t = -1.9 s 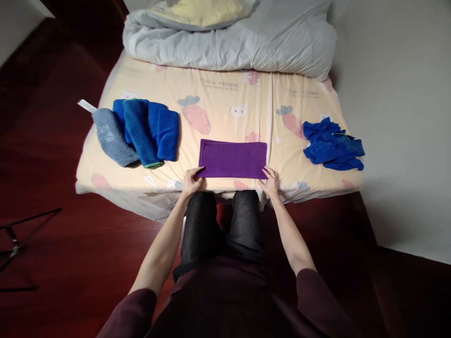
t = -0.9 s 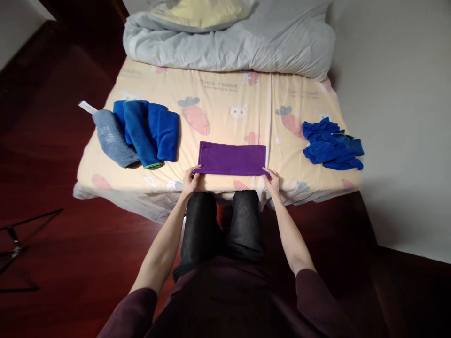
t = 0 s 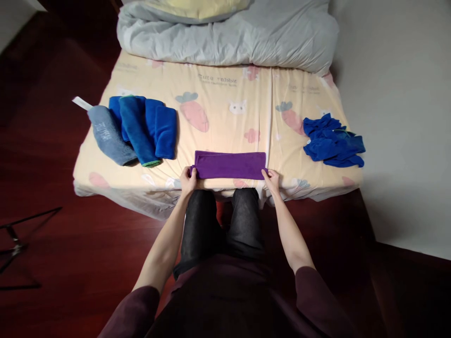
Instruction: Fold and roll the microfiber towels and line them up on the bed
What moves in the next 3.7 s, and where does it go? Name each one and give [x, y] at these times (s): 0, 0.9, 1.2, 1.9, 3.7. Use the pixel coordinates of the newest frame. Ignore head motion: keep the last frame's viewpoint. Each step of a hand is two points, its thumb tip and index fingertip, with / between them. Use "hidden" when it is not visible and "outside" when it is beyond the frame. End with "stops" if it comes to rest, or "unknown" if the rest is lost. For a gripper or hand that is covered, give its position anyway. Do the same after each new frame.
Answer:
left hand: [196, 167]/[195, 172] [199, 171]/[201, 169] [209, 178]/[203, 167] [198, 168]/[196, 169] [213, 158]/[214, 163]
right hand: [262, 170]/[266, 176] [263, 171]/[261, 170] [256, 176]/[259, 168] [263, 171]/[264, 172] [244, 166]/[245, 159]

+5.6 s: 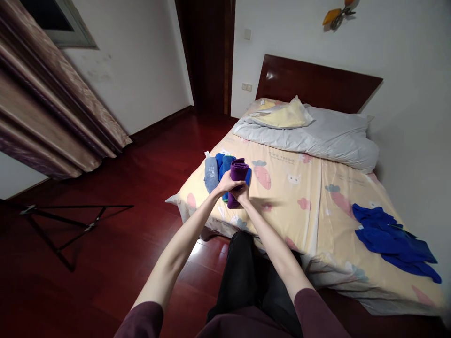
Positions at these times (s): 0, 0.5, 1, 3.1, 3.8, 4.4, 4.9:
blue microfiber towel: hidden hidden hidden [350, 234] [297, 250] [267, 266] [286, 267]
left hand: [245, 183]/[241, 175] [245, 181]/[240, 172] [233, 188]/[220, 176] unknown

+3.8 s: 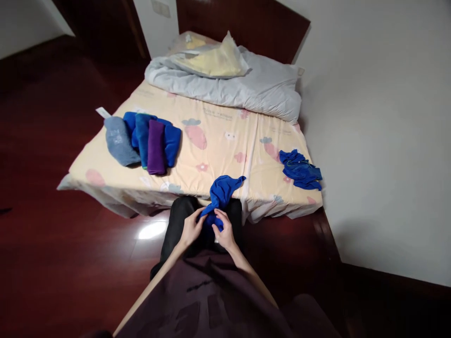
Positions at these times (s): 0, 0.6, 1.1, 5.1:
blue microfiber towel: [222, 193] [199, 214] [208, 209] [234, 169]
left hand: [206, 213]/[208, 208] [184, 212]/[188, 210] [193, 223]/[194, 216] [175, 180]/[183, 179]
right hand: [214, 223]/[213, 210] [205, 229]/[200, 218] [209, 223]/[209, 228] [282, 191]/[280, 190]

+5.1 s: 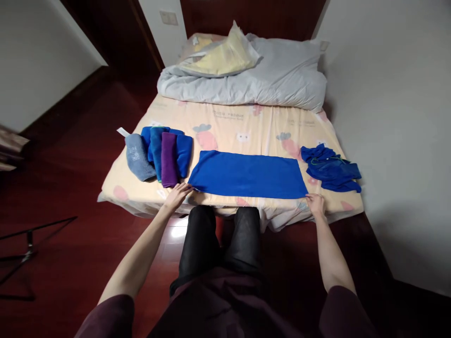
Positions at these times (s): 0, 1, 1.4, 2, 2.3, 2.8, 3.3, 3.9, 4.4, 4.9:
left hand: [188, 192]/[196, 190] [222, 182]/[225, 173] [220, 182]/[223, 175] [216, 180]/[215, 171] [204, 178]/[203, 170] [196, 156]/[199, 155] [214, 165]/[212, 157] [213, 163]/[207, 155] [210, 168]/[206, 160] [199, 192]/[196, 181]
right hand: [307, 196]/[305, 195] [230, 180]/[228, 169] [254, 179]/[252, 173] [290, 183]/[291, 176] [289, 183]/[291, 176] [289, 183]/[290, 175] [289, 183]/[291, 176] [280, 168]/[284, 163] [288, 168]/[294, 163] [299, 190]/[298, 183]

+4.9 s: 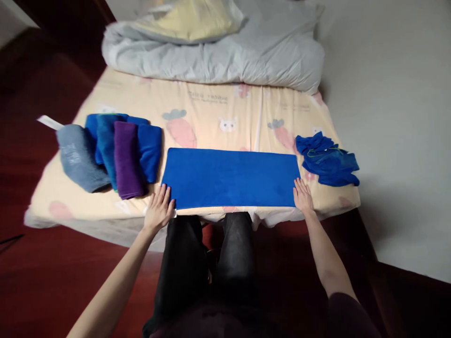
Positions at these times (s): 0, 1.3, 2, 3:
left hand: [173, 201]/[170, 186] [191, 261]/[196, 252] [213, 224]/[216, 216] [241, 154]/[244, 151]
right hand: [295, 189]/[294, 180] [239, 220]/[238, 213] [242, 211]/[239, 205] [238, 208]/[238, 202]

